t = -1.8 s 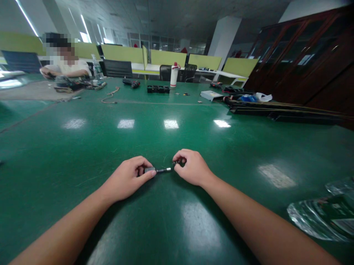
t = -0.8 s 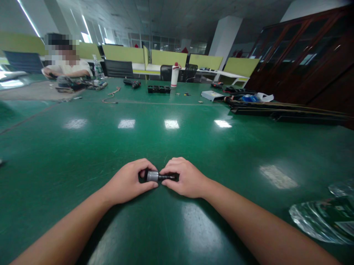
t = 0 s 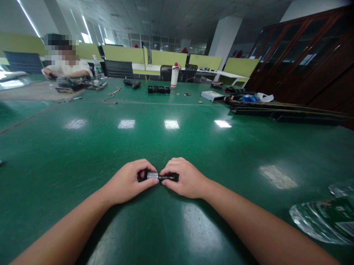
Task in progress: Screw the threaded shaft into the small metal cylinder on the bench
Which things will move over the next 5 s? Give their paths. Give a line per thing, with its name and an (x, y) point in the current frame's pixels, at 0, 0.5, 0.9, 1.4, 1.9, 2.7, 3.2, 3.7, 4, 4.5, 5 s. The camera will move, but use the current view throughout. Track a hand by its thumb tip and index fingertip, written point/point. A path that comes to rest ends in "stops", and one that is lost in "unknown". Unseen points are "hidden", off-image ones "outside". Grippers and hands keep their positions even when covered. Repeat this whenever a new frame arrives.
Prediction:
black coil spring: (169, 177) (169, 177) (170, 177) (173, 172) (178, 164) (170, 176) (170, 176) (170, 177) (170, 177) (170, 177) (173, 175)
right hand: (163, 183)/(160, 178) (163, 184)/(162, 179) (164, 182)/(164, 179) (168, 175)/(167, 174) (175, 167)/(173, 166) (161, 183)/(160, 178) (162, 182)/(161, 178) (162, 183)/(161, 178) (164, 182)/(162, 179) (165, 182)/(163, 179) (168, 180)/(166, 178)

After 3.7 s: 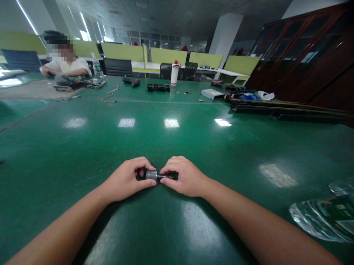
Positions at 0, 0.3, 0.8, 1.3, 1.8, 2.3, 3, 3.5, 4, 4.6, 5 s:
black coil spring: (169, 176) (169, 176) (170, 176) (172, 174) (178, 164) (168, 174) (168, 174) (168, 176) (168, 176) (171, 175) (173, 172)
left hand: (155, 182)/(155, 174) (156, 181)/(154, 175) (156, 181)/(154, 175) (155, 180)/(153, 175) (153, 173)/(151, 170) (153, 182)/(153, 173) (154, 183)/(153, 174) (154, 182)/(152, 176) (155, 181)/(152, 176) (155, 178)/(153, 175) (152, 177)/(150, 174)
right hand: (161, 181)/(160, 177) (163, 180)/(161, 177) (164, 180)/(162, 177) (167, 178)/(165, 177) (175, 168)/(173, 167) (161, 179)/(158, 175) (161, 181)/(158, 176) (161, 181)/(159, 178) (163, 181)/(160, 177) (166, 179)/(164, 176) (169, 176)/(168, 174)

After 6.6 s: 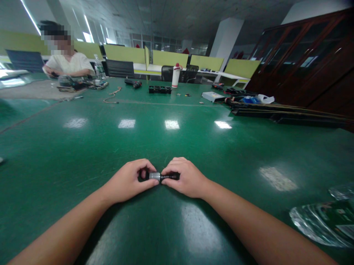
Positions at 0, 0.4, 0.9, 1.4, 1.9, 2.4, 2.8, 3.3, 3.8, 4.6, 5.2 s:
right hand: (162, 182)/(162, 177) (163, 184)/(161, 179) (164, 183)/(162, 179) (165, 184)/(164, 180) (165, 183)/(165, 180) (166, 184)/(165, 180) (167, 183)/(166, 179) (169, 181)/(169, 178) (171, 180)/(170, 177) (167, 182)/(162, 175) (165, 182)/(162, 179)

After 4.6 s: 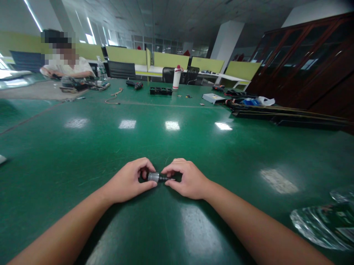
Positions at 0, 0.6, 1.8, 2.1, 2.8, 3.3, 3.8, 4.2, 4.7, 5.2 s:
right hand: (168, 182)/(163, 176) (166, 183)/(163, 179) (166, 182)/(163, 180) (167, 182)/(164, 180) (167, 183)/(166, 180) (168, 183)/(167, 180) (168, 183)/(167, 180) (169, 183)/(168, 181) (173, 178)/(172, 177) (175, 177)/(173, 175)

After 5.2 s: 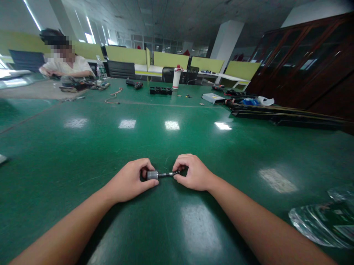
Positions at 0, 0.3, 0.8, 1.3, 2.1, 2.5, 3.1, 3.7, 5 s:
black coil spring: (179, 172) (177, 169) (177, 171) (173, 173) (173, 174) stops
right hand: (176, 176)/(174, 175) (171, 174)/(168, 169) (171, 178)/(168, 172) (168, 178)/(161, 166) (166, 178)/(162, 175) (166, 174)/(161, 173) (164, 184)/(162, 177) (165, 183)/(163, 178) (168, 180)/(168, 178)

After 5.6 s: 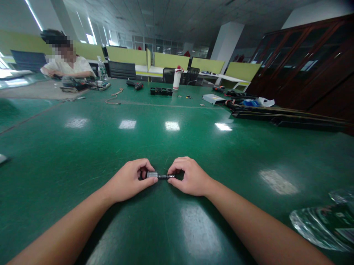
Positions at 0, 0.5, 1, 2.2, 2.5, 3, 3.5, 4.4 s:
right hand: (170, 180)/(169, 178) (173, 178)/(173, 176) (174, 178)/(174, 175) (166, 183)/(162, 179) (165, 184)/(160, 179) (165, 184)/(162, 179) (167, 184)/(163, 180) (166, 184)/(166, 180)

